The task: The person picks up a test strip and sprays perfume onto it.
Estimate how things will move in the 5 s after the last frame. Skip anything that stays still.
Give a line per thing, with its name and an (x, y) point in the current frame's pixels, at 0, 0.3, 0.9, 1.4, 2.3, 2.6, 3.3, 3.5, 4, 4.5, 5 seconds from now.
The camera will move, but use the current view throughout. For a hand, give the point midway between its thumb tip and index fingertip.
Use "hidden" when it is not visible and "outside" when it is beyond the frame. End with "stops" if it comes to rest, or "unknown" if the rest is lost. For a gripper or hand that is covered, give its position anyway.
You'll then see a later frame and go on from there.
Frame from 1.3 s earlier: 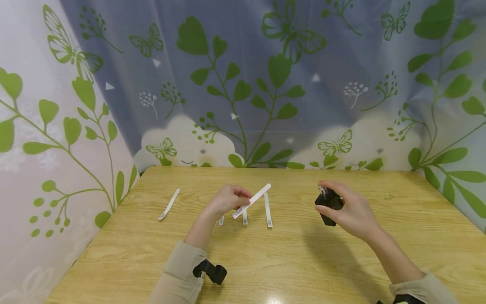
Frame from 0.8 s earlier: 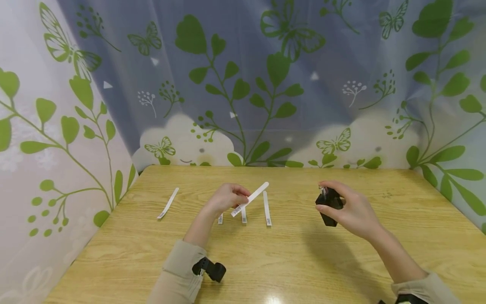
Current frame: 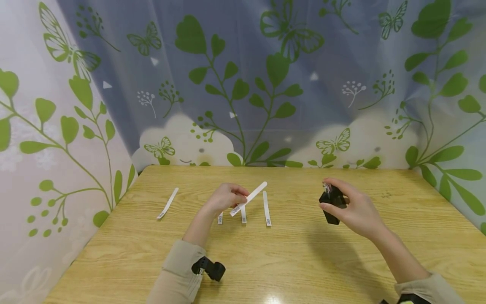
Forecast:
white paper test strip: (249, 198) (248, 199) (247, 199) (247, 198) (240, 196) (235, 195) (214, 193) (209, 192) (199, 196) (195, 201) (193, 204)
left hand: (248, 196) (247, 195) (247, 196) (246, 196) (239, 195) (234, 194) (215, 192) (211, 192) (201, 196) (197, 201) (195, 203)

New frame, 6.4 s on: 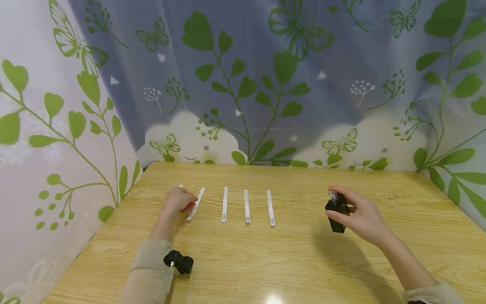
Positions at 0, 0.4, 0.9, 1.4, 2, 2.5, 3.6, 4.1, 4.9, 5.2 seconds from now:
white paper test strip: (225, 204) (225, 204) (225, 204) (225, 204) (225, 204) (225, 205) (228, 203) (225, 203) (223, 195) (225, 192)
left hand: (199, 198) (208, 193) (222, 189) (229, 191) (227, 199) (227, 203) (224, 202) (225, 200) (225, 192) (228, 188)

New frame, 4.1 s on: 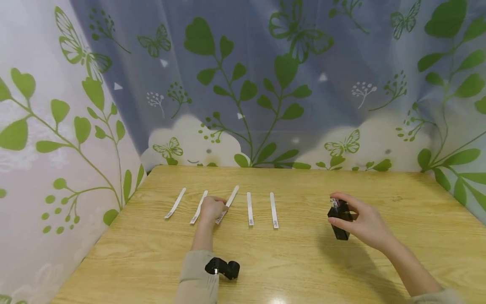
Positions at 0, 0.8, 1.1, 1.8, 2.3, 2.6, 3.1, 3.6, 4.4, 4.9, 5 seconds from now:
black perfume bottle: (339, 219) (339, 219) (339, 218) (341, 215) (339, 213) (337, 208) (332, 203) (334, 202) (344, 204) stops
white paper test strip: (228, 205) (227, 196) (229, 193) (245, 192) (263, 199) (269, 202) stops
left hand: (228, 202) (228, 194) (231, 191) (246, 191) (263, 197) (268, 201) stops
right hand: (325, 203) (324, 204) (324, 203) (325, 200) (324, 198) (322, 195) (317, 190) (320, 190) (329, 193) stops

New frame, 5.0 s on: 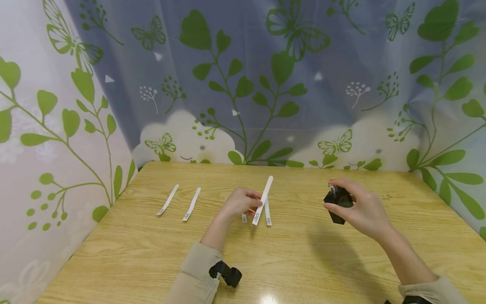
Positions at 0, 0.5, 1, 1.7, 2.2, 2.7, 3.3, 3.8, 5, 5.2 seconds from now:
white paper test strip: (263, 201) (263, 203) (262, 203) (261, 204) (261, 203) (260, 202) (251, 202) (244, 200) (220, 204) (219, 206)
left hand: (263, 199) (262, 198) (260, 198) (259, 198) (259, 198) (257, 199) (249, 197) (241, 194) (218, 199) (218, 200)

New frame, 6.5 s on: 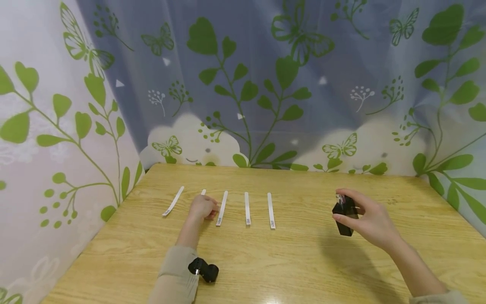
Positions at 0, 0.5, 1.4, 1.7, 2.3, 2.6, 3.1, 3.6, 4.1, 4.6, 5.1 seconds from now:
white paper test strip: (248, 209) (248, 209) (248, 209) (248, 209) (248, 209) (249, 209) (250, 208) (250, 207) (250, 207) (250, 202) (250, 196)
left hand: (221, 203) (236, 193) (249, 195) (249, 196) (248, 205) (249, 210) (246, 211) (247, 207) (247, 207) (245, 201) (248, 194)

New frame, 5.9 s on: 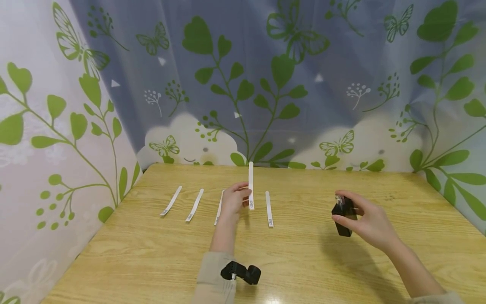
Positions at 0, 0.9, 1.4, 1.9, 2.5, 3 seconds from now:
black perfume bottle: (344, 215) (338, 201) (337, 195) (337, 196) (337, 197) (342, 199)
white paper test strip: (251, 186) (264, 188) (267, 190) stops
left hand: (251, 185) (263, 186) (266, 189) stops
right hand: (328, 201) (323, 188) (322, 181) (322, 183) (323, 184) (326, 185)

